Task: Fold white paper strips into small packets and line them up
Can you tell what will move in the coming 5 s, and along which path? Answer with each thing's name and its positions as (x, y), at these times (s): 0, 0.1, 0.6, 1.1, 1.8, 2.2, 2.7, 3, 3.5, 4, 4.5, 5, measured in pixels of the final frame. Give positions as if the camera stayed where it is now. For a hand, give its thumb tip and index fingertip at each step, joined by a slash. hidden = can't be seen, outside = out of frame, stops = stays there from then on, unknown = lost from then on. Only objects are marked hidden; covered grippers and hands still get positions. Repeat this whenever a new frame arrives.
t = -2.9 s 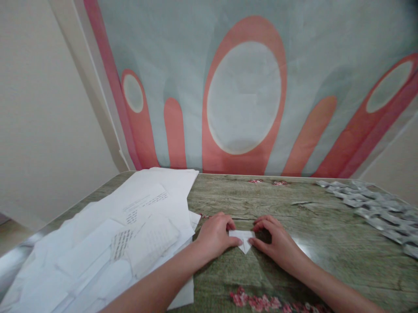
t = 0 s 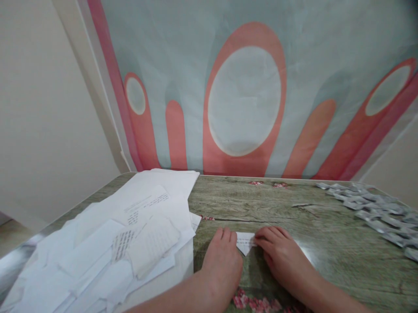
small folded white paper: (245, 241) (245, 241) (244, 243) (245, 248) (249, 238) (248, 236) (249, 237) (249, 237) (248, 237) (249, 236) (249, 235) (245, 230)
left hand: (236, 256)/(235, 252) (235, 255)/(233, 252) (240, 250)/(234, 236) (242, 259)/(237, 241) (244, 244)/(247, 240) (245, 241)/(243, 243) (245, 236)/(243, 239) (246, 236)/(243, 237) (244, 237)/(243, 235) (248, 243)/(247, 243) (249, 251)/(250, 244) (244, 244)/(247, 239)
right hand: (265, 245)/(252, 245) (260, 239)/(252, 236) (253, 246)/(254, 240) (255, 250)/(252, 241) (261, 241)/(257, 244) (257, 243)/(255, 248) (258, 239)/(260, 246) (258, 239)/(260, 246) (257, 240)/(260, 244) (258, 240)/(258, 240) (259, 240)/(257, 240) (258, 246)/(248, 238)

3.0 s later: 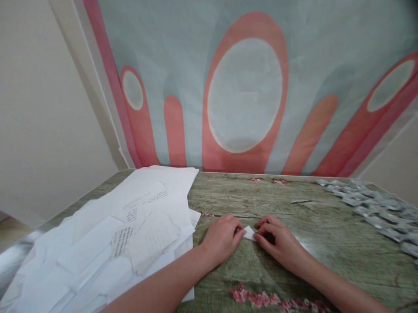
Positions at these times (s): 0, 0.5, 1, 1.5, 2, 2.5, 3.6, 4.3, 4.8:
left hand: (245, 232)/(242, 233) (244, 233)/(242, 231) (247, 239)/(246, 239) (248, 247)/(249, 240) (244, 239)/(246, 234) (243, 241)/(246, 234) (231, 236)/(230, 238) (239, 235)/(235, 231) (244, 237)/(245, 237)
right hand: (258, 235)/(259, 241) (257, 236)/(259, 240) (257, 236)/(258, 236) (258, 236)/(256, 236) (257, 242)/(247, 234) (264, 240)/(257, 237) (256, 243)/(246, 233) (258, 238)/(249, 228) (258, 236)/(253, 239)

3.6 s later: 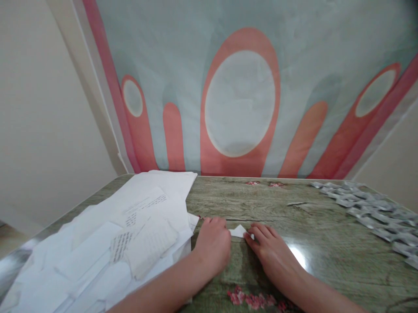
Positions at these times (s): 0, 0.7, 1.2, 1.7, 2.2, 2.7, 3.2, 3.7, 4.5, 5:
small folded white paper: (239, 232) (242, 232) (243, 235) (244, 230) (246, 229) (247, 224) (248, 222) (248, 223) (247, 230) (246, 226)
left hand: (229, 239)/(228, 242) (236, 238)/(233, 235) (241, 240)/(242, 240) (244, 236)/(240, 237) (246, 235)/(242, 237) (238, 225)/(233, 224) (239, 224)/(239, 221) (240, 225)/(241, 222) (240, 230)/(241, 233) (239, 228)/(236, 228)
right hand: (253, 246)/(244, 237) (255, 241)/(246, 231) (255, 239)/(250, 242) (258, 234)/(254, 233) (257, 235)/(253, 231) (262, 229)/(259, 230) (261, 230)/(258, 233) (260, 230)/(258, 234) (256, 232)/(256, 239) (258, 226)/(255, 223)

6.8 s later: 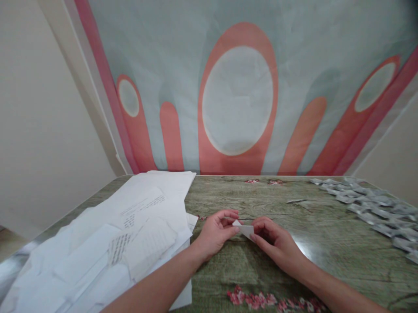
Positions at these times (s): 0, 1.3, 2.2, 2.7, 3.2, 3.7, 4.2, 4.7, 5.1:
left hand: (243, 231)/(238, 220) (240, 230)/(245, 231) (238, 233)/(242, 229) (237, 235)/(237, 232) (243, 244)/(243, 241) (242, 246)/(247, 235) (251, 257)/(253, 236) (250, 250)/(254, 245) (242, 232)/(241, 217)
right hand: (253, 235)/(253, 237) (256, 231)/(253, 231) (253, 236)/(255, 243) (252, 238)/(257, 241) (256, 239)/(250, 238) (262, 246)/(247, 243) (258, 247)/(253, 247) (256, 244)/(249, 243) (258, 246)/(248, 243)

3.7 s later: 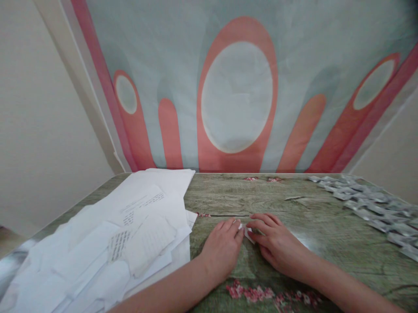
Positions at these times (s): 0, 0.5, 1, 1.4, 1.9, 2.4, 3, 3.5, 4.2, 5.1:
small folded white paper: (246, 232) (247, 229) (247, 230) (245, 233) (243, 236) (248, 242) (249, 243) (250, 245) (254, 250) (241, 230)
left hand: (241, 242)/(246, 231) (249, 252)/(251, 232) (249, 245)/(253, 241) (240, 228)/(240, 214) (248, 231)/(240, 222) (250, 229)/(245, 231) (248, 227)/(247, 231) (248, 226)/(245, 233) (248, 232)/(248, 239) (237, 216)/(233, 217)
right hand: (261, 242)/(246, 238) (257, 243)/(252, 242) (255, 240)/(248, 239) (256, 242)/(247, 239) (258, 249)/(245, 246) (253, 234)/(250, 235) (256, 240)/(244, 229) (256, 235)/(248, 233) (254, 237)/(255, 245) (249, 242)/(247, 252)

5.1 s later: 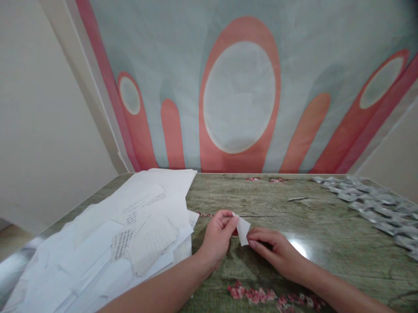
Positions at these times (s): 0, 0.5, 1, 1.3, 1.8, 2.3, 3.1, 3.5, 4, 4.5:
small folded white paper: (243, 230) (244, 229) (246, 229) (247, 223) (249, 222) (249, 224) (247, 226) (249, 231) (250, 234) (247, 235)
left hand: (239, 217)/(235, 218) (241, 218)/(235, 220) (241, 219)/(236, 222) (242, 220)/(237, 222) (242, 223)/(237, 225) (244, 227)/(238, 223) (249, 244)/(248, 216) (245, 234)/(249, 224) (257, 251)/(252, 225) (252, 251)/(252, 228)
right hand: (251, 243)/(249, 253) (251, 242)/(248, 253) (249, 242)/(252, 255) (255, 230)/(258, 241) (259, 227)/(263, 238) (260, 227)/(263, 236) (260, 227)/(264, 238) (259, 229)/(263, 239) (258, 229)/(261, 238) (256, 230)/(257, 239)

